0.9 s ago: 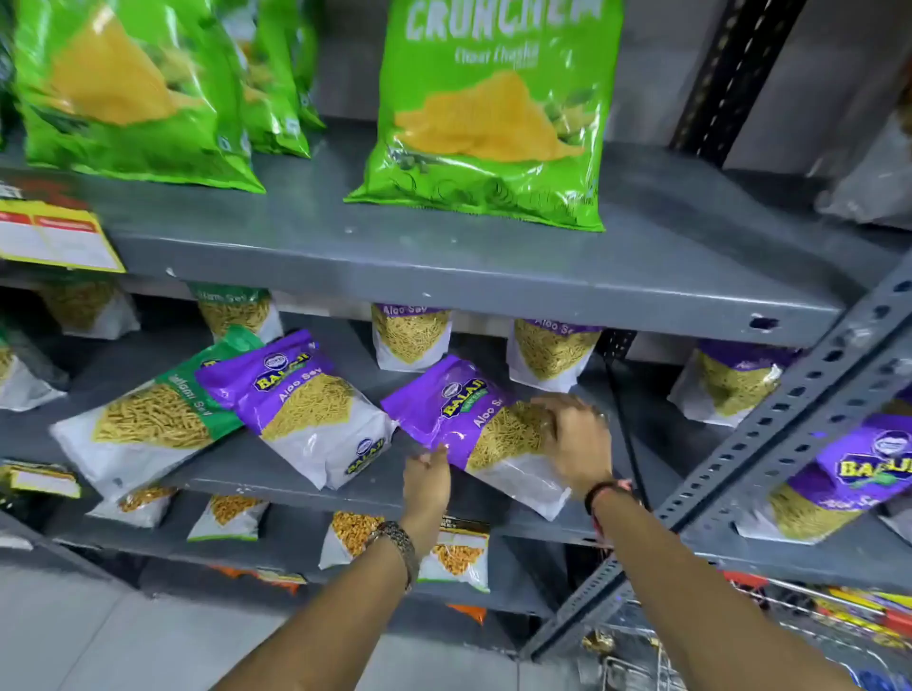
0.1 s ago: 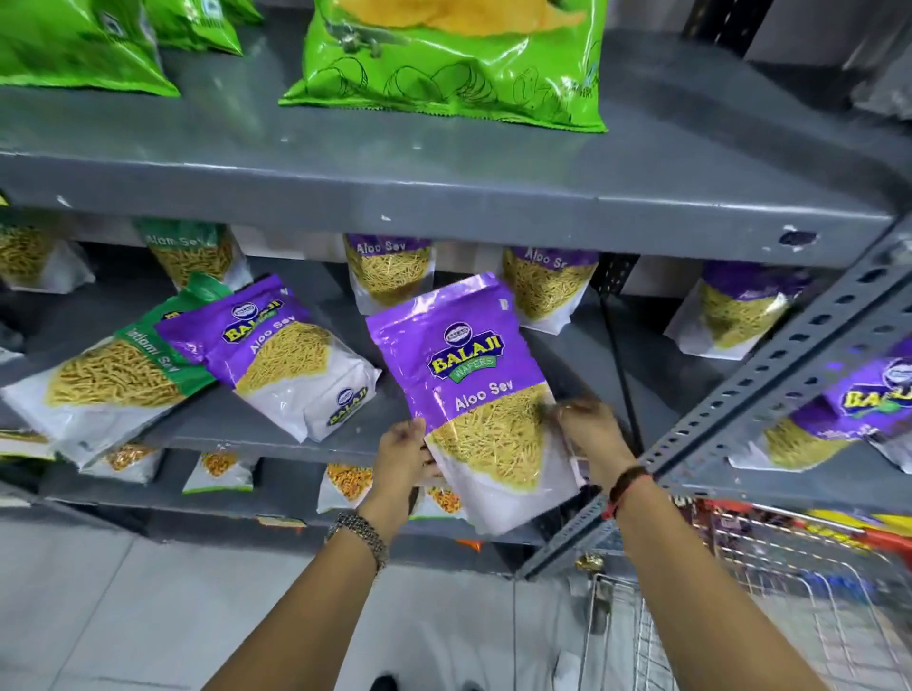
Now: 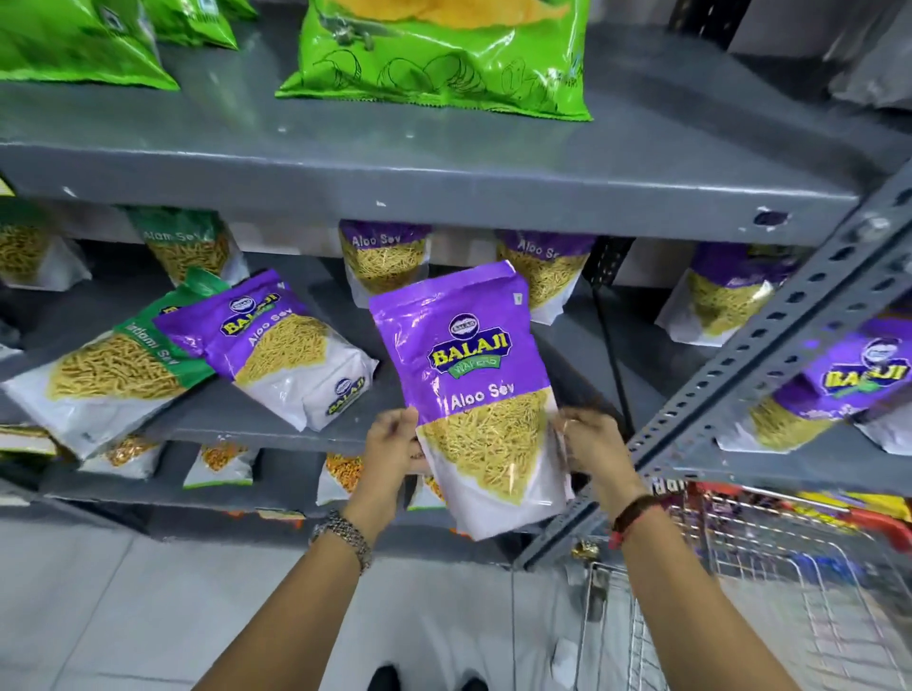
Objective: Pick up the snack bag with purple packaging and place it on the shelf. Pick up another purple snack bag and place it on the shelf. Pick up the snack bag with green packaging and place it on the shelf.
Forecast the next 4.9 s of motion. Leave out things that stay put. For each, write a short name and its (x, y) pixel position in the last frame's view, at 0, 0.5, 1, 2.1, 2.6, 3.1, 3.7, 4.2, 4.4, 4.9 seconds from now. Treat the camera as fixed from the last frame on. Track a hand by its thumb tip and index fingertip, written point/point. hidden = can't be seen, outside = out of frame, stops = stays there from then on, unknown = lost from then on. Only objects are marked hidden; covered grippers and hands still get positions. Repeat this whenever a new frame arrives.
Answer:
purple Aloo Sev snack bag: (475, 399) (519, 425) (522, 341) (548, 335) stops
purple Aloo Sev snack bag: (278, 350) (278, 350) (278, 350) (267, 348) (271, 361) (291, 389) (359, 336) (354, 313) stops
green Ratlami Sev snack bag: (114, 368) (114, 368) (114, 368) (114, 368) (114, 368) (114, 368) (114, 368) (114, 368) (132, 362) (143, 376)
left hand: (416, 409)/(422, 420) (437, 421)/(442, 436) (449, 328)/(453, 337) (252, 374)/(273, 389) (244, 389)/(268, 396) (233, 415)/(259, 428) (301, 338)/(313, 341) (271, 328)/(283, 313) (140, 313)/(156, 295) (90, 354)/(109, 368)
right hand: (550, 425)/(541, 429) (599, 477)/(593, 481) (577, 372)/(575, 372) (368, 327)/(362, 338) (350, 370)/(347, 389) (394, 455)/(387, 474) (426, 388)/(417, 368) (400, 401)/(396, 390) (317, 422)/(312, 408) (188, 406)/(177, 407)

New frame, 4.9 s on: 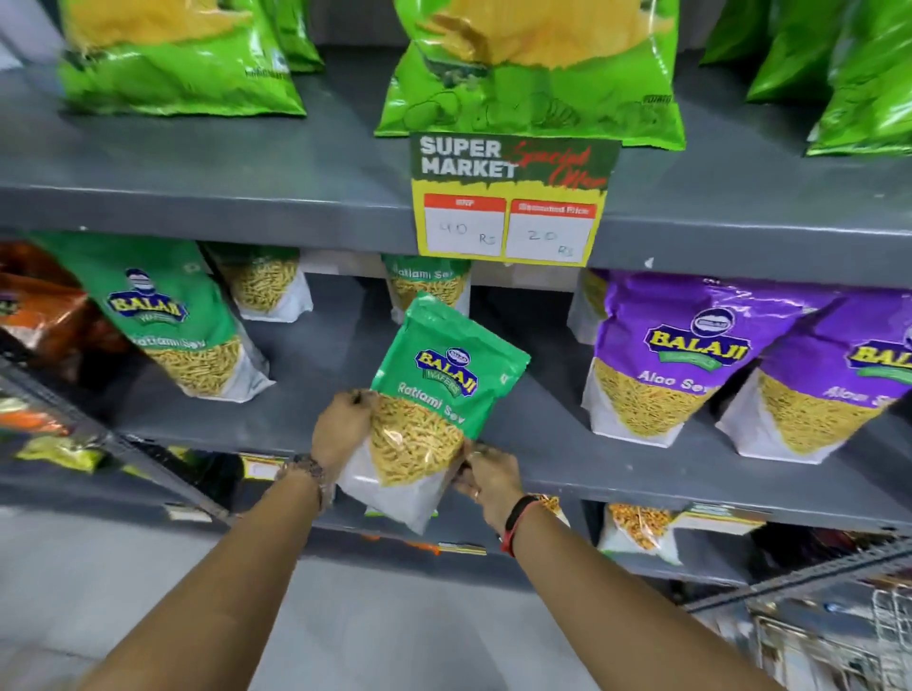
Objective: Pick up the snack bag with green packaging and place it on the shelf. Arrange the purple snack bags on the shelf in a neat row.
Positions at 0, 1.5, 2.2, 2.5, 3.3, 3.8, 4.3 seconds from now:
green Ratlami Sev snack bag: (425, 416) (448, 344) (401, 331) (399, 326) (393, 335) stops
left hand: (375, 393)/(378, 405) (398, 353)/(407, 358) (390, 371)/(367, 355) (386, 384)/(360, 361) (538, 426)/(533, 401) (628, 425)/(595, 378) (626, 444)/(624, 424)
right hand: (461, 447)/(454, 448) (512, 374)/(511, 359) (448, 396)/(430, 380) (446, 382)/(433, 369) (678, 460)/(700, 435) (667, 431)/(678, 390) (764, 471)/(761, 433)

